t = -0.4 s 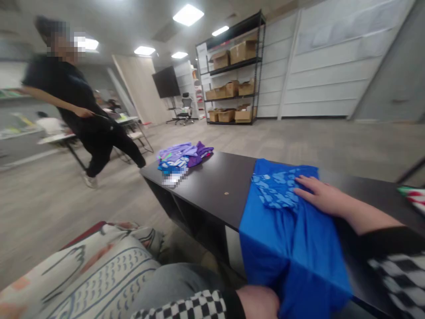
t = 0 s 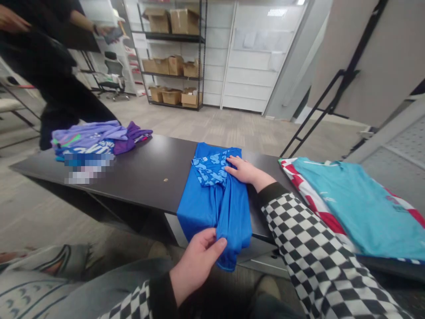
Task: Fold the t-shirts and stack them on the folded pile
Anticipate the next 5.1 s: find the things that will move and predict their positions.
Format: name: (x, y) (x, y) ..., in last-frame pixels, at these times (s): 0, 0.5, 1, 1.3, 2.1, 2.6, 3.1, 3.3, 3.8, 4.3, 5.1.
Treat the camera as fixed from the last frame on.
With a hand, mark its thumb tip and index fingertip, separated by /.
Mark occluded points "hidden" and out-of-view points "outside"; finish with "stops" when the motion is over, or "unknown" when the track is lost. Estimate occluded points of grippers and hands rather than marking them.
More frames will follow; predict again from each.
blue Yantai Marathon t-shirt: (216, 202) (215, 202) (216, 201) (218, 204) (229, 200) (221, 198) (225, 201) (225, 202) (219, 199) (215, 204) (209, 211)
left hand: (230, 236)/(230, 243) (228, 242)/(228, 244) (225, 230)/(225, 240) (218, 226)/(219, 241) (200, 212)/(204, 201) (175, 197)/(180, 183) (191, 219)/(198, 215) (188, 216)/(194, 216) (179, 214)/(185, 215) unknown
right hand: (223, 168)/(225, 159) (227, 165)/(230, 157) (241, 179)/(246, 182) (247, 179)/(255, 183) (227, 169)/(226, 159) (224, 167)/(227, 158) (223, 175)/(222, 165) (224, 171)/(224, 164) (223, 169)/(224, 163) (255, 235)/(256, 255) (199, 288)/(207, 277)

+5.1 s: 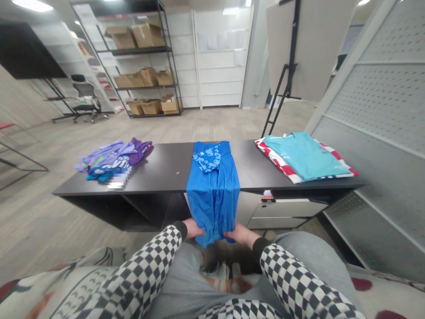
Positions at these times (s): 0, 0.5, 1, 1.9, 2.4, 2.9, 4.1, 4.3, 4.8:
blue Yantai Marathon t-shirt: (214, 188) (215, 209) (214, 170) (213, 164) (219, 173) (225, 188) (194, 160) (191, 163) (210, 183)
left hand: (208, 230)/(210, 226) (200, 259)/(195, 240) (197, 159)/(196, 153) (195, 169)/(198, 164) (189, 188)/(198, 185) (203, 143)/(198, 144) (187, 181)/(183, 173) (186, 188)/(183, 175) (189, 210)/(199, 202)
right hand: (220, 236)/(223, 231) (246, 251)/(245, 233) (242, 153)/(247, 150) (228, 161)/(225, 157) (252, 189)/(243, 185) (242, 144)/(243, 147) (225, 161)/(220, 156) (209, 182)/(204, 171) (246, 195)/(239, 195)

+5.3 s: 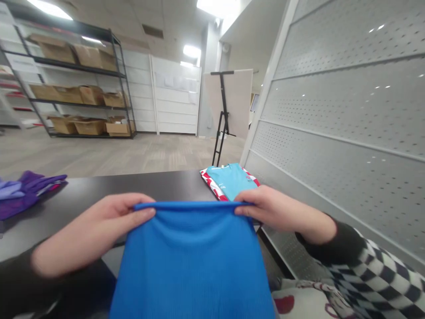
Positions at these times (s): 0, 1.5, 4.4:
blue Yantai Marathon t-shirt: (193, 261) (232, 186) (227, 184)
teal-blue t-shirt: outside outside (30, 223)
left hand: (167, 199)/(164, 205) (188, 261)/(195, 250) (73, 206)/(82, 193)
right hand: (232, 209)/(236, 213) (236, 213)/(229, 205) (170, 200)/(169, 201)

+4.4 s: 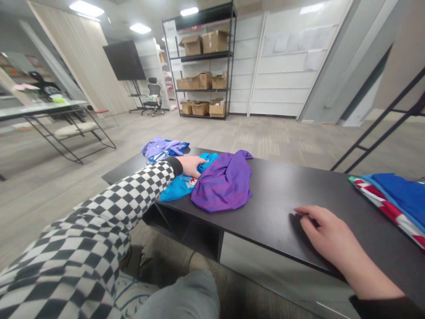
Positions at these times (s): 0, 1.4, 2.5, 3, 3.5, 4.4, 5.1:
purple t-shirt with pink-striped sleeve: (224, 182) (224, 182) (287, 253) outside (273, 283) (278, 216) (274, 223)
teal-blue t-shirt: (183, 183) (149, 163) (138, 161) stops
left hand: (202, 178)/(206, 167) (139, 162)/(134, 162) (283, 297)/(287, 291) (236, 295)/(249, 288) (250, 233)/(244, 209) (232, 218)/(214, 191) (226, 229)/(231, 207)
right hand: (303, 216)/(294, 214) (302, 215)/(296, 214) (344, 262)/(343, 261) outside/(314, 318) unknown

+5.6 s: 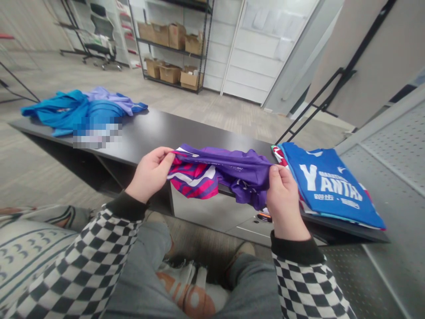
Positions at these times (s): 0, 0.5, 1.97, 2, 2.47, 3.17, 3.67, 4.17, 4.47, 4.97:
purple t-shirt with pink-striped sleeve: (222, 173) (220, 235) (216, 177) (217, 177) (211, 176) (203, 171) (203, 176) stops
left hand: (177, 154)/(177, 157) (135, 156)/(137, 162) (220, 137)/(214, 131) (220, 138)/(214, 131) (208, 133)/(203, 126) (237, 141)/(236, 138) (241, 147)/(241, 144) (241, 151)/(240, 144) (236, 148)/(235, 141) (237, 148)/(236, 141)
right hand: (271, 165)/(264, 170) (354, 176)/(332, 183) (229, 140)/(233, 137) (228, 141)/(233, 137) (255, 146)/(254, 147) (257, 151)/(254, 152) (261, 150)/(261, 151) (260, 148)/(257, 150) (273, 150)/(269, 152) (256, 145)/(256, 145)

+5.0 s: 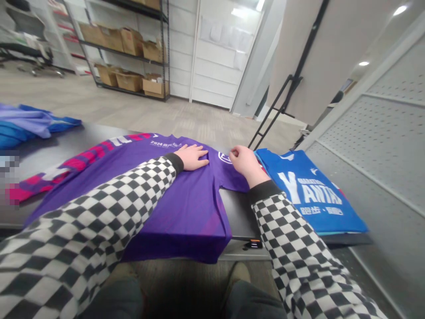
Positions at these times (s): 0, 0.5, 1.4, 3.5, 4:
purple t-shirt with pink-striped sleeve: (176, 199) (182, 198) (172, 194) (174, 192) (177, 190)
left hand: (210, 161)/(209, 152) (162, 132)/(163, 132) (73, 144)/(65, 147) (133, 139)/(126, 135) (171, 142)/(166, 135)
right hand: (231, 155)/(230, 154) (209, 160)/(209, 153) (209, 159)/(210, 153) (211, 157)/(214, 152) (210, 159)/(213, 156)

